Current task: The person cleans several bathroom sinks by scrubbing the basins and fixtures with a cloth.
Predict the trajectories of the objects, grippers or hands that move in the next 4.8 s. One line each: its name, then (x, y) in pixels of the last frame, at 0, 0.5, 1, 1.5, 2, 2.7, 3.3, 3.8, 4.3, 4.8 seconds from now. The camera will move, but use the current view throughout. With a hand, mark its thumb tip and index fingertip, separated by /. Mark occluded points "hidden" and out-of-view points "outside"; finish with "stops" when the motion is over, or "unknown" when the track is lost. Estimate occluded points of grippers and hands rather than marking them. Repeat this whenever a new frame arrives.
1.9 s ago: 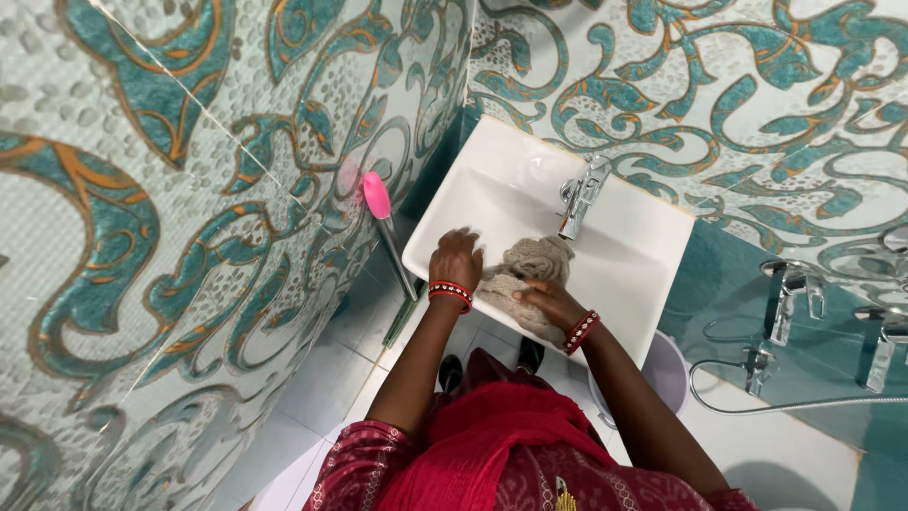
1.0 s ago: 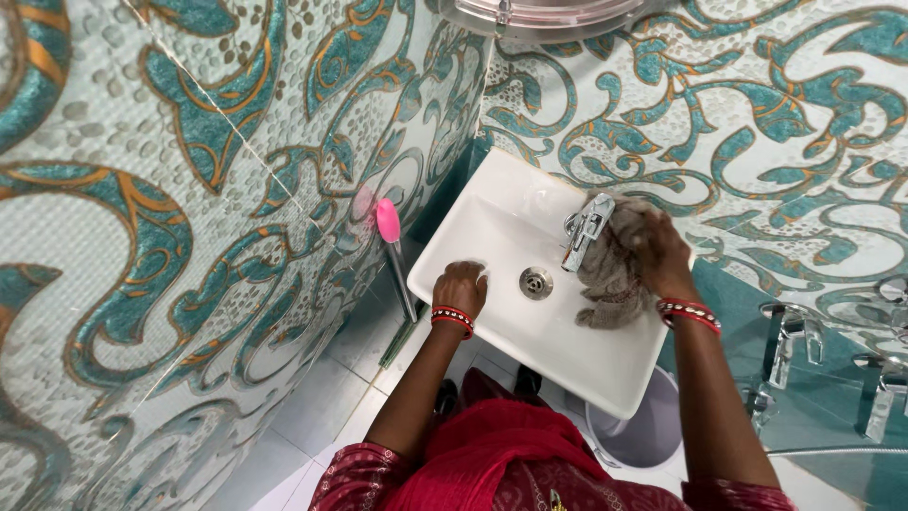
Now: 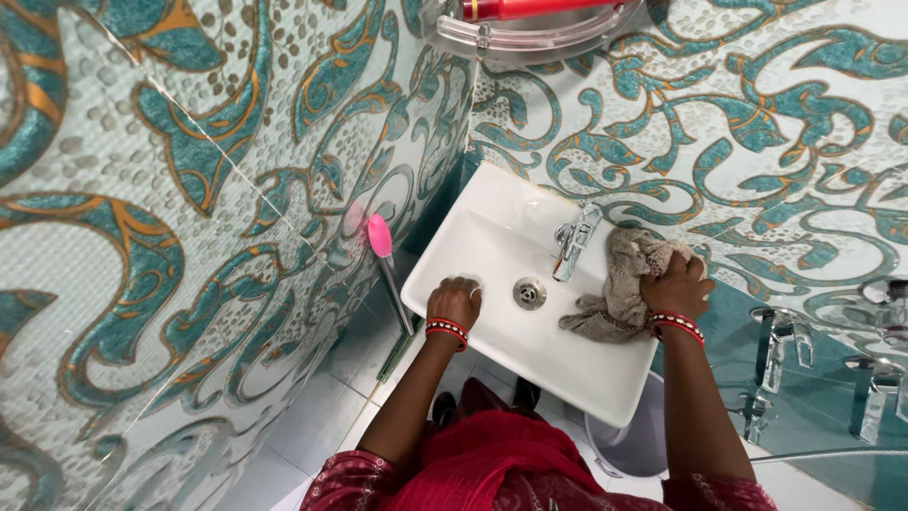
beige cleaning cloth: (627, 282) (604, 291) (511, 306) (534, 188) (510, 208) (506, 204) (478, 192) (458, 246) (494, 315) (536, 343)
left hand: (478, 292)/(474, 288) (476, 291)/(474, 289) (478, 283)/(471, 263) (483, 286)/(450, 250) (482, 286)/(456, 251) (484, 288)/(462, 257) (487, 291)/(455, 253) (435, 325)/(406, 279) (418, 285)/(401, 260) (438, 335)/(414, 309)
right hand: (646, 280)/(677, 257) (601, 320)/(635, 284) (523, 312)/(532, 304) (582, 165)/(568, 158) (518, 232)/(526, 188) (481, 219)/(512, 185) (451, 210)/(470, 175) (414, 282)/(406, 263) (508, 367)/(495, 333) (539, 395)/(523, 357)

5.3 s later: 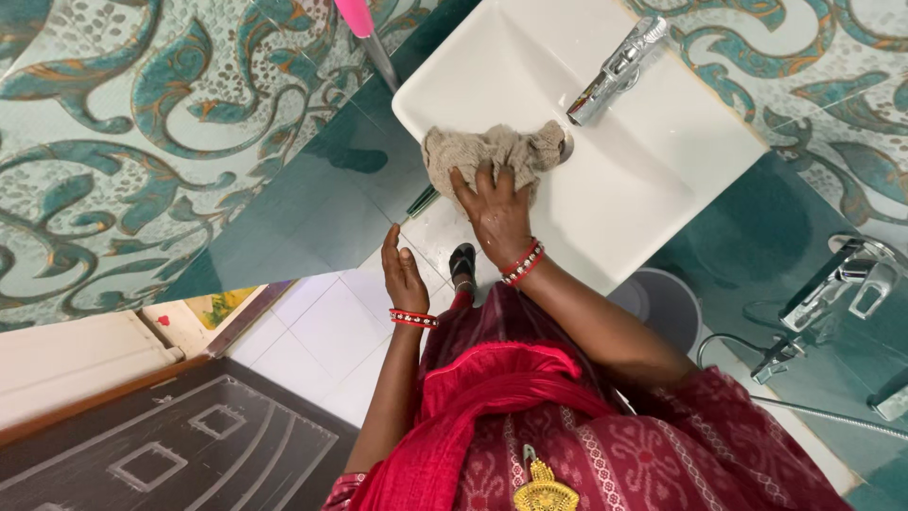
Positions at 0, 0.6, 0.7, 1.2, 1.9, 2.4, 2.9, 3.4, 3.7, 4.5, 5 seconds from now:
beige cleaning cloth: (487, 156) (615, 261) (628, 255) (731, 173) (670, 194) (780, 112) (663, 106) (575, 159) (556, 164) (700, 130) (650, 126)
left hand: (404, 248)/(396, 226) (548, 172)/(528, 139) (548, 177)/(529, 140) (545, 186)/(531, 149) (539, 183)/(530, 155) (539, 185)/(532, 167) (533, 180)/(532, 158) (496, 164)/(500, 146) (494, 167)/(497, 151) (494, 163)/(492, 148) (523, 156)/(519, 141)
right hand: (481, 197)/(455, 165) (646, 320)/(623, 306) (656, 315)/(639, 299) (719, 189)/(787, 169) (712, 223)/(725, 204) (760, 143)/(810, 133) (648, 139)/(691, 91) (534, 209)/(547, 188) (590, 163)/(603, 159) (724, 153)/(782, 100) (626, 53)/(666, 16)

